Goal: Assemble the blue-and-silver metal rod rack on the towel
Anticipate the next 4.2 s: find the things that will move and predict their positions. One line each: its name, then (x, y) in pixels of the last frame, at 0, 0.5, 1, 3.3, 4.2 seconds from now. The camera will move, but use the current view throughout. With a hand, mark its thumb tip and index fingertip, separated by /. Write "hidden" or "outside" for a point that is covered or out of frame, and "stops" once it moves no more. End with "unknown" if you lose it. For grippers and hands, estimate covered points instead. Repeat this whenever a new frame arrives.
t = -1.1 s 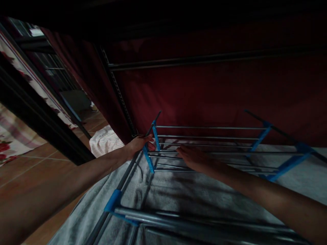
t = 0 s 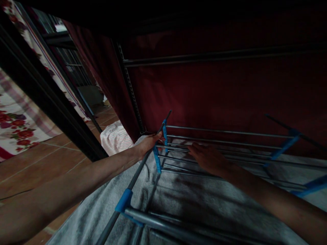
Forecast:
blue-and-silver rack frame: (215, 184) (222, 190) (221, 191) hidden (207, 183)
left hand: (164, 132)/(164, 141) (164, 132)/(164, 140) (162, 133)/(164, 138) (244, 180)/(253, 171) (257, 171)/(251, 171)

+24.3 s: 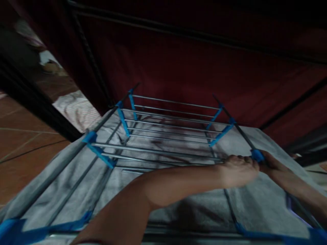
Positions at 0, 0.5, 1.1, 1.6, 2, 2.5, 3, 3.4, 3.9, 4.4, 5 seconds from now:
blue-and-silver rack frame: (169, 153) (165, 148) (167, 145) (168, 145) (168, 146) (168, 145) (167, 146) (167, 147) (168, 147) (166, 145) (166, 143)
silver metal rod: (171, 154) (161, 150) (168, 150) (168, 150) (168, 150) (167, 150) (166, 151) (167, 151) (166, 150) (166, 150) (162, 148)
left hand: (248, 169)/(252, 167) (244, 162)/(248, 164) (244, 158)/(244, 159) (244, 161)/(243, 163) (244, 161)/(243, 163) (248, 161)/(244, 163) (260, 150)/(253, 158) (261, 150)/(251, 158) (237, 161)/(233, 160) (235, 158)/(231, 161) (193, 173)/(202, 169)
right hand: (252, 163)/(251, 155) (248, 162)/(249, 153) (246, 161)/(247, 155) (250, 164)/(246, 156) (250, 165)/(245, 154) (253, 162)/(250, 161) (258, 159)/(253, 165) (258, 158)/(254, 164) (255, 159)/(248, 154) (250, 159)/(246, 155) (255, 160)/(253, 150)

